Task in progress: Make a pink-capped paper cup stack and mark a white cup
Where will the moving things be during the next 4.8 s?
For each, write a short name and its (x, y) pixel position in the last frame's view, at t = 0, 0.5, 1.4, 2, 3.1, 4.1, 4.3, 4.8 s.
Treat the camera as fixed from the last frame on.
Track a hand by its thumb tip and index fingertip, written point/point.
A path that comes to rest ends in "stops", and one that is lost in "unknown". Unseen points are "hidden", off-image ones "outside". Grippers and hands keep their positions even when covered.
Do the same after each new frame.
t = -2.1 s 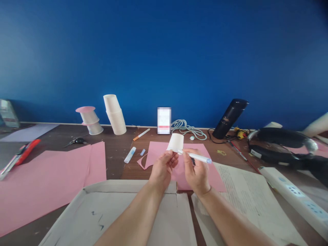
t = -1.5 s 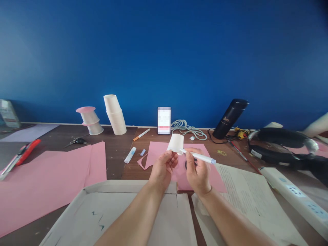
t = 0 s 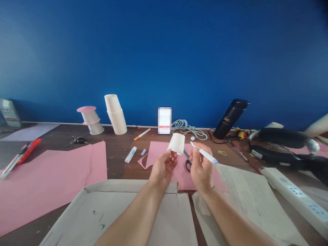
white paper cup: (177, 143) (185, 146) (178, 143) (177, 143) (178, 144) (177, 143) (178, 144) (175, 143)
white marker with pale blue end: (204, 153) (199, 153) (196, 158) (195, 158) (198, 157) (195, 157) (193, 157) (198, 156)
left hand: (170, 151)/(171, 151) (176, 152)/(176, 154) (177, 152)/(178, 152) (177, 152)/(178, 152) (177, 151)/(177, 152) (176, 151)/(176, 152) (176, 152)/(177, 152) (173, 151)/(173, 151)
right hand: (196, 150)/(194, 145) (191, 147)/(188, 147) (185, 155)/(183, 148) (184, 154)/(182, 150) (186, 154)/(184, 150) (184, 154)/(181, 152) (183, 155)/(180, 152) (186, 154)/(183, 151)

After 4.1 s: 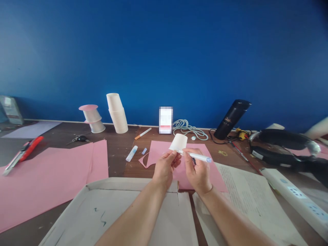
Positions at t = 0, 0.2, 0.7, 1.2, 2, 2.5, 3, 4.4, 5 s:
right hand: (186, 154)/(183, 151) (184, 154)/(182, 151) (188, 153)/(185, 150) (186, 154)/(184, 150) (186, 154)/(184, 150) (191, 152)/(190, 145) (190, 146)/(188, 145) (184, 155)/(182, 151) (185, 155)/(182, 152)

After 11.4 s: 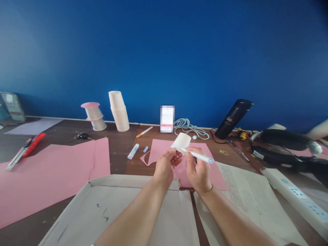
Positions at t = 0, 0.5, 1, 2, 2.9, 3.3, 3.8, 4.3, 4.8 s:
right hand: (189, 154)/(186, 150) (190, 154)/(187, 150) (196, 145)/(191, 144) (188, 155)/(185, 148) stops

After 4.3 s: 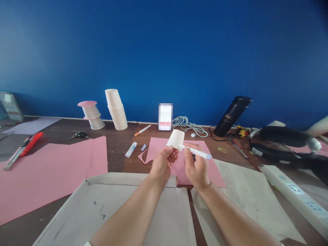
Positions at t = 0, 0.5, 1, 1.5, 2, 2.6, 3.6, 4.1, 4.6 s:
white paper cup: (176, 139) (179, 139) (178, 140) (178, 140) (179, 140) (178, 140) (179, 140) (179, 141) (185, 142)
right hand: (187, 150)/(184, 146) (185, 150)/(182, 147) (184, 151)/(181, 147) (188, 151)/(184, 146) (185, 151)/(182, 148) (186, 151)/(182, 148) (186, 151)/(183, 147) (190, 151)/(187, 145) (191, 143)/(190, 141)

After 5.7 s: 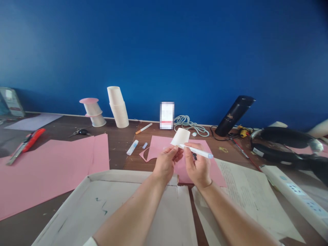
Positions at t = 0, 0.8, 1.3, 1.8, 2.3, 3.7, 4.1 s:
right hand: (187, 149)/(185, 145) (186, 150)/(184, 147) (187, 150)/(185, 147) (187, 150)/(185, 147) (187, 150)/(185, 147) (194, 144)/(189, 141) (199, 141)/(200, 139)

